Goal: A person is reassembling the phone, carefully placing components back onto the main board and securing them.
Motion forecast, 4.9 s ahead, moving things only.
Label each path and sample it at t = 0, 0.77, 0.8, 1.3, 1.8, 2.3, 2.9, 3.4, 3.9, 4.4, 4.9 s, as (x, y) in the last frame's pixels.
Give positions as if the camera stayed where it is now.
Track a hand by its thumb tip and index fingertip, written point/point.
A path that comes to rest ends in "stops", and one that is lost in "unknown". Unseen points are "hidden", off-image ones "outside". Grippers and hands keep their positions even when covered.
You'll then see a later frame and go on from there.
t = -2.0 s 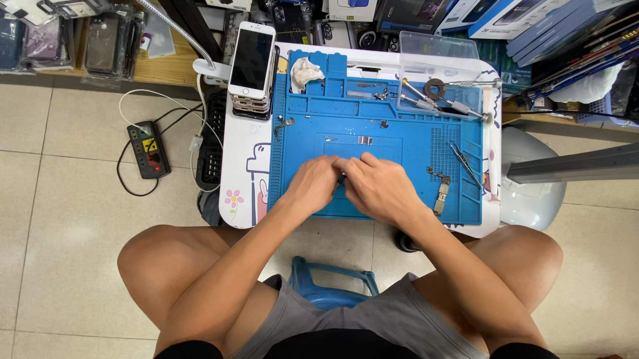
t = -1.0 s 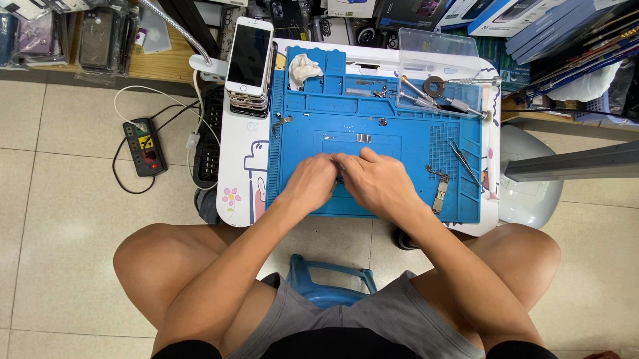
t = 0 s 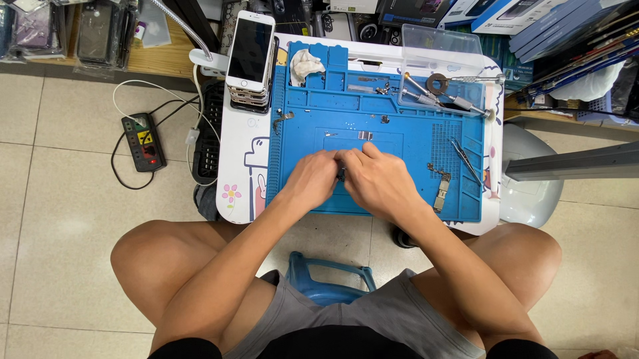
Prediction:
silver phone rear housing: (341, 173) (341, 174) (341, 173) (340, 173) (338, 174) (346, 173) (371, 181) (396, 168) (408, 146) stops
dark precision screwdriver with metal cap: hidden hidden hidden hidden hidden hidden (462, 169) (445, 170) (443, 167) (442, 175) (438, 178)
left hand: (335, 177)/(332, 175) (333, 175)/(331, 174) (332, 175)/(331, 175) (332, 174)/(330, 174) (334, 175)/(332, 174) (332, 176)/(337, 172) (334, 183)/(343, 166) (360, 161)/(365, 130) (389, 126)/(389, 110) (379, 120)/(384, 110) (379, 119)/(383, 108)
right hand: (349, 170)/(348, 162) (343, 164)/(343, 156) (343, 164)/(344, 156) (348, 165)/(347, 158) (342, 165)/(345, 163) (355, 165)/(353, 148) (477, 137)/(464, 136) (417, 163)/(412, 155) (418, 153)/(415, 163) (414, 155)/(413, 162) (412, 155)/(409, 160)

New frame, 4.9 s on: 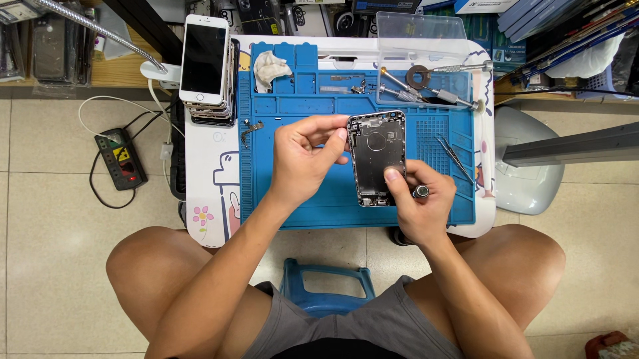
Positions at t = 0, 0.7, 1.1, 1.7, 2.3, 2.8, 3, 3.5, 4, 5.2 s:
left hand: (346, 133)/(350, 119) (348, 134)/(352, 120) (348, 137)/(351, 125) (357, 145)/(360, 126) (356, 147)/(359, 130) (357, 145)/(359, 131) (353, 137)/(355, 126) (349, 131)/(359, 128) (350, 137)/(357, 136) (349, 135)/(357, 133)

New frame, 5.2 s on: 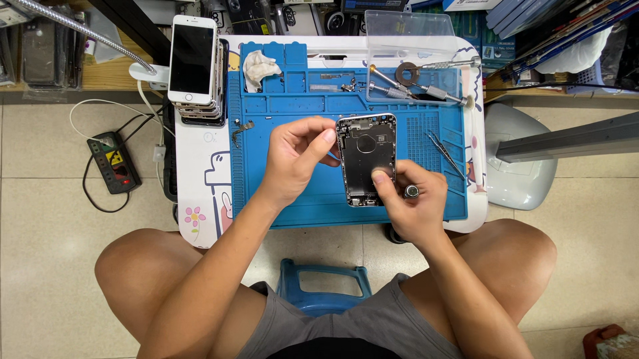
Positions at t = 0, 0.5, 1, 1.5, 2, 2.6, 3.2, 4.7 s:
silver phone rear housing: (367, 160) (359, 156) (342, 172) (349, 169) (326, 170) (322, 170) stops
dark precision screwdriver with metal cap: (410, 191) (403, 180) (406, 166) (408, 152) (340, 166) (336, 165) (324, 164) hidden
left hand: (335, 133)/(344, 130) (324, 142)/(329, 129) (313, 180)/(318, 170) (314, 179)/(316, 169) (313, 177)/(314, 169) (314, 176)/(314, 174) stops
right hand: (378, 172)/(377, 180) (375, 163)/(372, 167) (362, 170)/(362, 169) (395, 149)/(375, 148) (320, 166)/(330, 169) (320, 163)/(329, 167) (319, 161)/(321, 159) (316, 164)/(312, 156)

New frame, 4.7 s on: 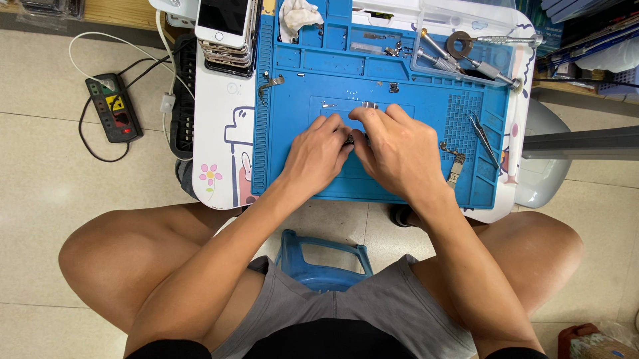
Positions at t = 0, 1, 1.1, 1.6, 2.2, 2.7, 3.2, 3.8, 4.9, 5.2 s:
silver phone rear housing: (350, 140) (357, 138) (357, 138) (357, 138) (357, 138) (356, 137) (355, 138) (386, 139) (424, 112) (454, 109)
dark precision screwdriver with metal cap: hidden hidden hidden hidden hidden hidden hidden (428, 129) (461, 176) (505, 184)
left hand: (349, 145)/(345, 142) (347, 145)/(348, 133) (347, 145)/(348, 133) (347, 146)/(346, 138) (347, 145)/(346, 138) (347, 144)/(346, 137) (347, 143)/(346, 136) (347, 144)/(346, 135) (374, 140)/(377, 142) (387, 135)/(393, 134)
right hand: (359, 129)/(357, 118) (369, 128)/(365, 120) (368, 127)/(365, 119) (368, 124)/(363, 114) (373, 120)/(367, 115) (368, 127)/(363, 117) (366, 127)/(361, 118) (412, 117)/(421, 112) (418, 159)/(427, 143) (473, 181)/(487, 157)

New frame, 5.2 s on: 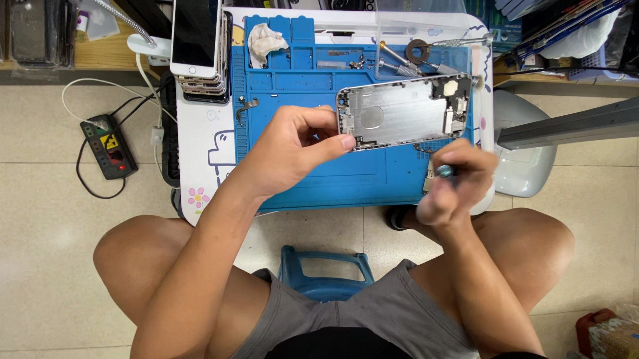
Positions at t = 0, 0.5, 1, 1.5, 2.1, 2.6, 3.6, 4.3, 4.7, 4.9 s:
silver phone rear housing: (403, 113) (373, 70) (372, 69) (384, 81) (396, 93) (402, 106) (404, 107) stops
dark precision screwdriver with metal cap: (447, 174) (473, 77) (447, 57) (452, 57) stops
curved metal tweezers: (451, 139) (451, 139) (451, 139) (456, 127) (500, 115) (377, 125) (374, 128) stops
left hand: (347, 143)/(353, 142) (329, 110)/(336, 108) (326, 103)/(335, 95) (334, 108)/(345, 104) (349, 115)/(358, 119) (354, 124)/(365, 128) (358, 126)/(363, 137) (359, 126)/(357, 141) (360, 128)/(366, 136) (362, 131)/(368, 137)
right hand: (434, 176)/(444, 152) (484, 92)/(482, 79) (450, 62)/(447, 56) (457, 121)/(459, 120) (496, 121)/(493, 109) (384, 136)/(381, 132) stops

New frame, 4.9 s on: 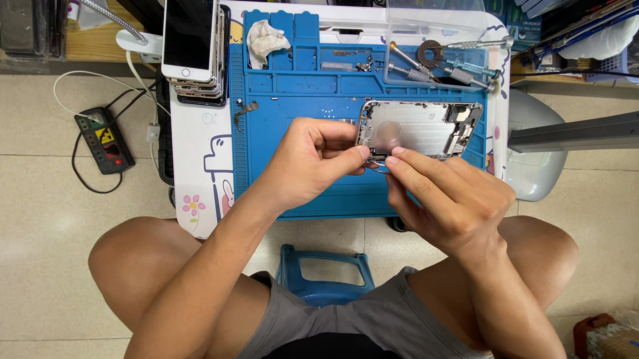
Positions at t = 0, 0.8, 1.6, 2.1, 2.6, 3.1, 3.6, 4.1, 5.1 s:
silver phone rear housing: (419, 131) (421, 130) (424, 133) (423, 134) (427, 137) (426, 136) (424, 137) (426, 139) (426, 152)
curved metal tweezers: (383, 169) (385, 172) (387, 172) (386, 172) (386, 173) (386, 173) (385, 174) (385, 174) (511, 145)
left hand: (370, 152)/(375, 158) (367, 147)/(376, 154) (369, 155)/(379, 158) (369, 155)/(371, 166) (372, 152)/(373, 167) (373, 153)/(372, 169) (372, 152)/(373, 167) (372, 150)/(377, 164) (362, 166)/(378, 160)
right hand: (390, 162)/(389, 158) (398, 168)/(391, 161) (398, 168)/(397, 162) (397, 166)/(395, 165) (400, 167)/(396, 164) (399, 168)/(398, 164) (398, 168)/(394, 165) (396, 170)/(394, 166) (472, 142)/(482, 130)

